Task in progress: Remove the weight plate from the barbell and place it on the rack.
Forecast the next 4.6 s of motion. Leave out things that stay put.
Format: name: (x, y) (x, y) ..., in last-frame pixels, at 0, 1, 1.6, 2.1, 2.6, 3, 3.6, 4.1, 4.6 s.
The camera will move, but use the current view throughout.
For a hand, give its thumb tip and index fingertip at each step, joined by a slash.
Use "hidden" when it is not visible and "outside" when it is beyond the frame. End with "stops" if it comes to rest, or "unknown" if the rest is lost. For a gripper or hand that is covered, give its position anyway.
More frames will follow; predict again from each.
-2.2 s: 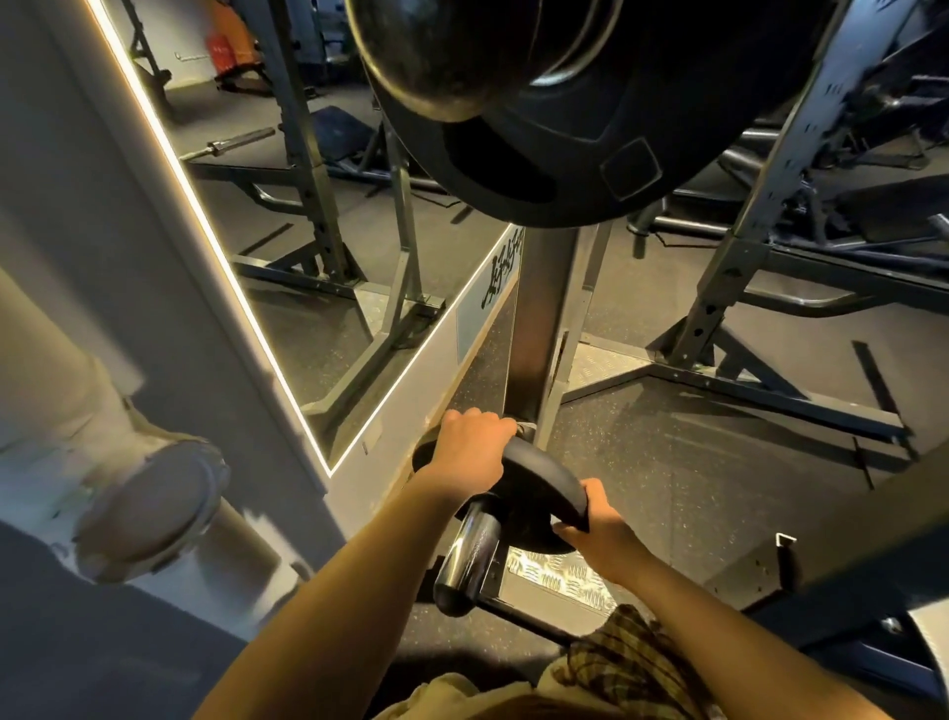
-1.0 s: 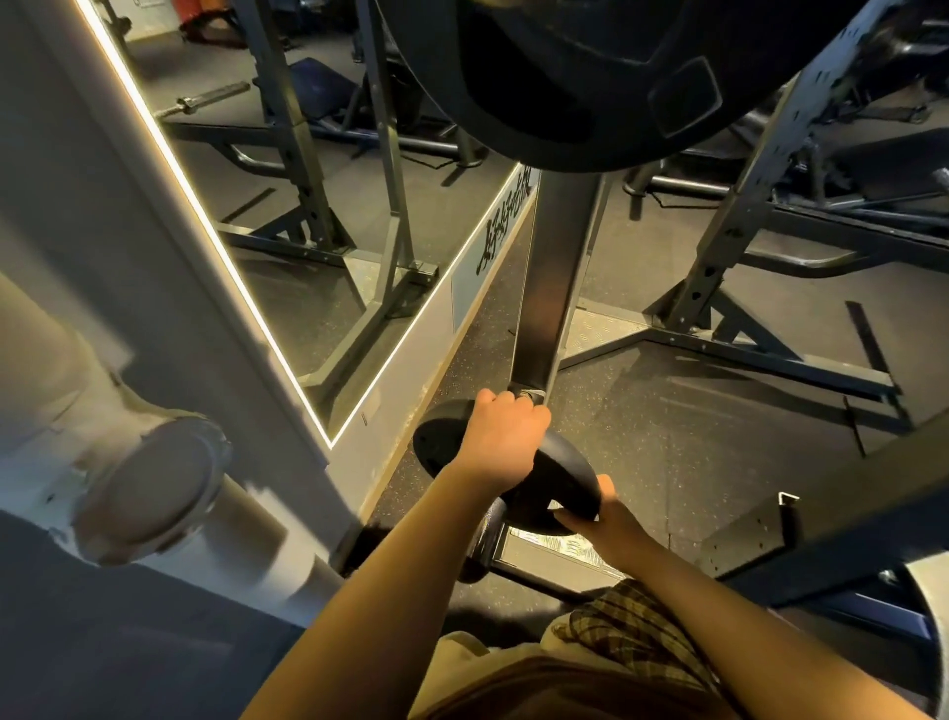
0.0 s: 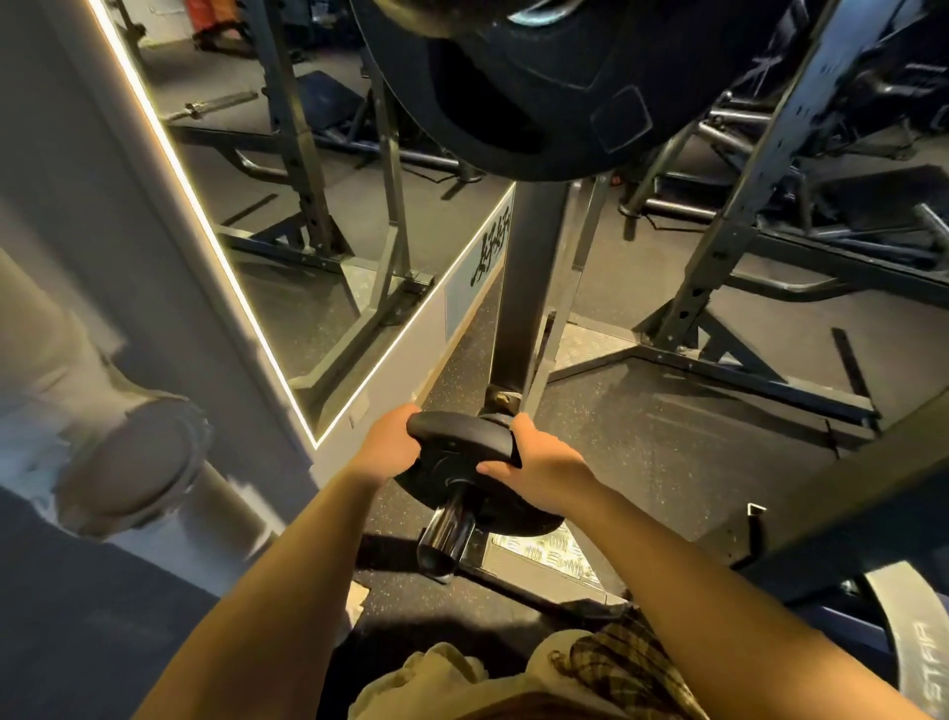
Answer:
black weight plate: (474, 474) (462, 485) (476, 499) (448, 499) (468, 514) (450, 514) (457, 527) (434, 527) (445, 539)
left hand: (418, 444)/(432, 432) (402, 459)/(422, 442) (466, 456)/(470, 435) (387, 479)/(407, 459) (478, 464)/(460, 462) (410, 482)/(413, 468) (419, 477)/(414, 482) (394, 491)/(392, 485) (412, 509)/(404, 505)
right hand: (480, 460)/(502, 434) (471, 474)/(488, 437) (507, 541)/(519, 511) (451, 483)/(468, 450) (502, 563)/(511, 527) (468, 529)/(482, 500) (478, 568)/(487, 529) (445, 539)/(459, 524) (473, 583)/(475, 541)

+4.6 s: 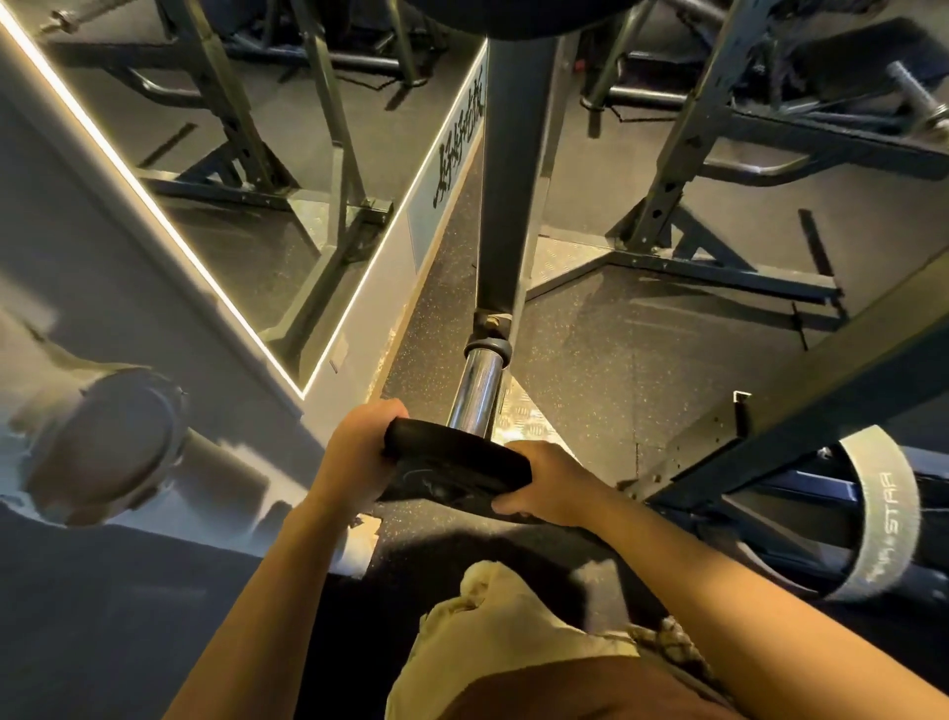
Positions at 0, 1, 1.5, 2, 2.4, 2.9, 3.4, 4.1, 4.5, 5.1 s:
black weight plate: (455, 468) (459, 487) (540, 633) outside outside outside outside outside outside outside
left hand: (418, 445)/(409, 442) (402, 465)/(413, 458) (490, 613)/(502, 604) outside outside outside outside outside outside outside
right hand: (489, 504)/(485, 466) (500, 542)/(493, 507) (595, 672)/(582, 642) outside outside outside outside outside outside outside

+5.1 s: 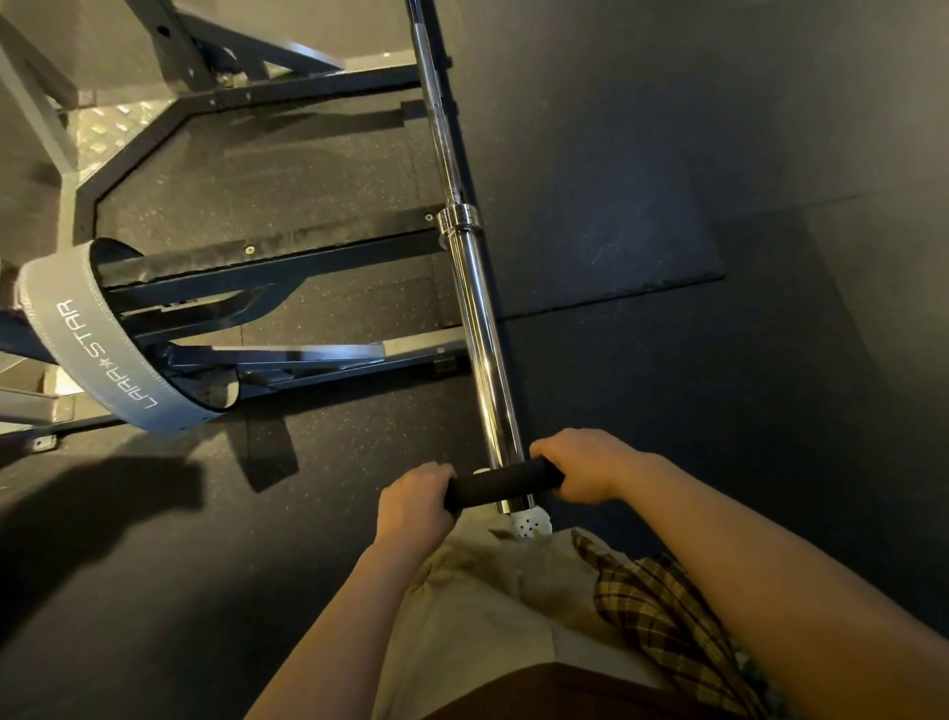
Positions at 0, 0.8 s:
left hand: (458, 498)/(464, 485) (466, 462)/(442, 467)
right hand: (551, 490)/(531, 477) (558, 440)/(563, 441)

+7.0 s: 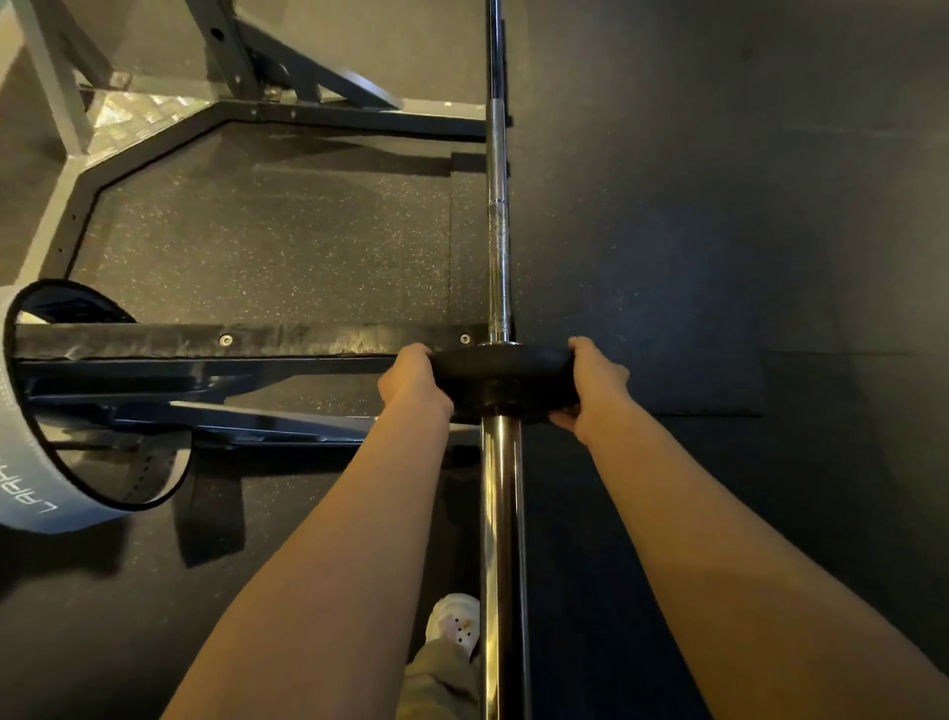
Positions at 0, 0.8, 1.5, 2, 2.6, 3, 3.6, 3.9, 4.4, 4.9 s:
black weight plate: (503, 380) (558, 702) hidden hidden hidden hidden hidden hidden hidden hidden
left hand: (431, 349)/(417, 359) outside unknown
right hand: (566, 349)/(590, 364) outside/(269, 693) unknown

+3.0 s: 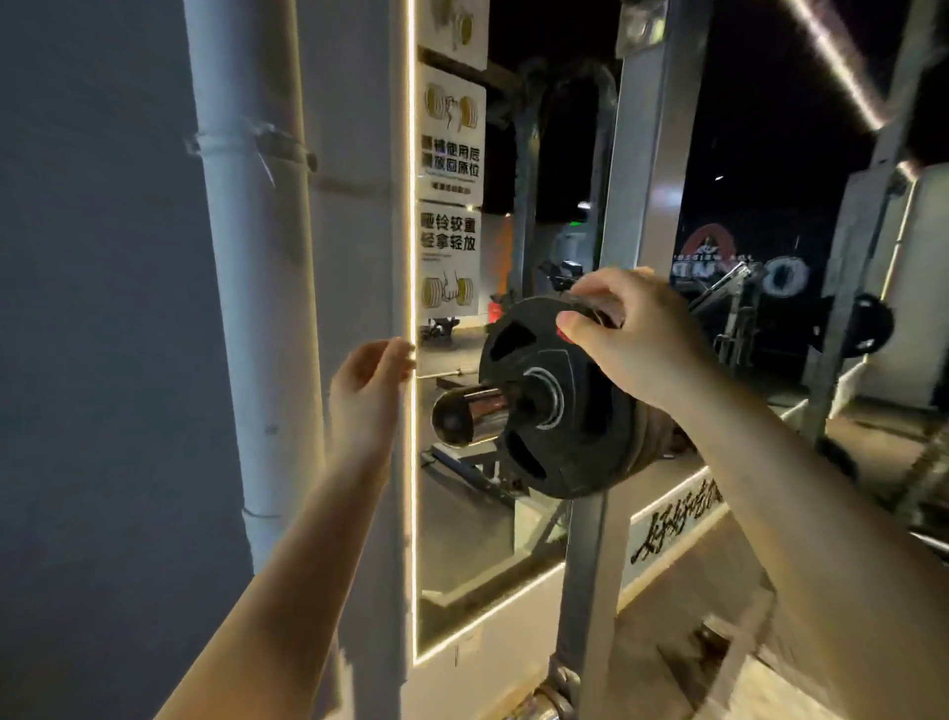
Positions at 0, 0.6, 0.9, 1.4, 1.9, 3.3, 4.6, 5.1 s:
black weight plate with red labels: (553, 396) (571, 403) (566, 402) (568, 407) (560, 408) (534, 421) (474, 421) (473, 421)
left hand: (403, 340)/(415, 348) (513, 335)/(518, 326) (515, 331)/(521, 325) (493, 354)/(501, 349) (485, 392)/(493, 384) (463, 397)/(475, 408) (406, 365)/(463, 377) (404, 377)/(466, 379)
right hand: (558, 312)/(566, 293) (517, 323)/(512, 296) (526, 317)/(528, 284) (508, 321)/(499, 302) (484, 330)/(502, 320) (461, 320)/(485, 304) (454, 321)/(505, 317) (454, 314)/(488, 322)

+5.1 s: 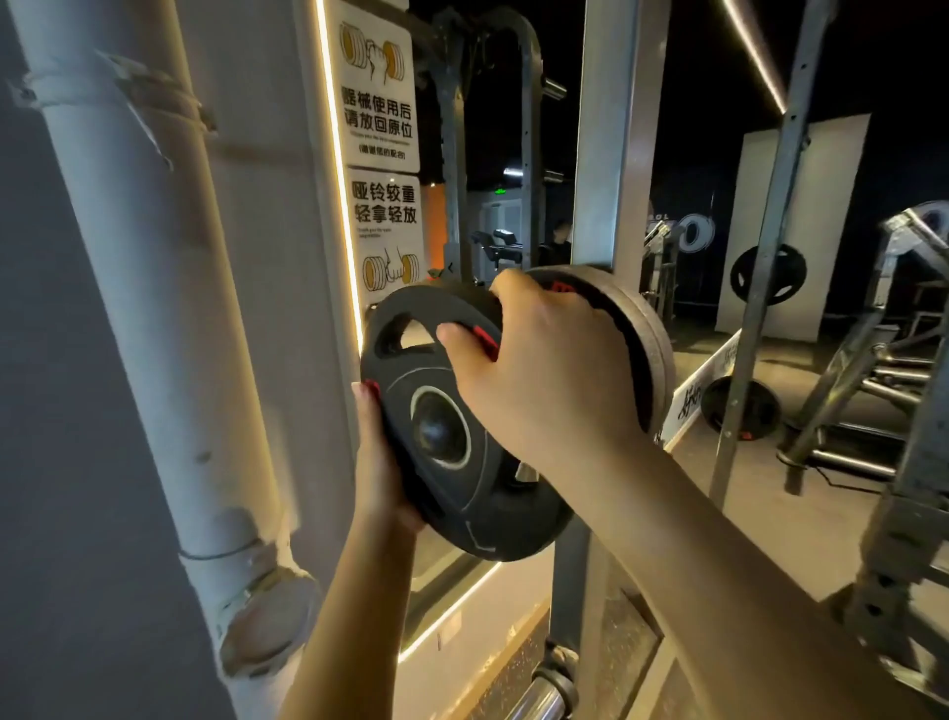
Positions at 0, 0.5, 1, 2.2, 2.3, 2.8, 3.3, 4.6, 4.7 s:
black weight plate with red labels: (457, 423) (372, 544) (317, 611) outside outside hidden hidden hidden hidden
left hand: (368, 381)/(438, 373) (280, 463)/(363, 444) (193, 565)/(270, 536) outside outside unknown
right hand: (436, 303)/(476, 308) (352, 507)/(401, 473) (309, 548)/(349, 504) outside outside unknown

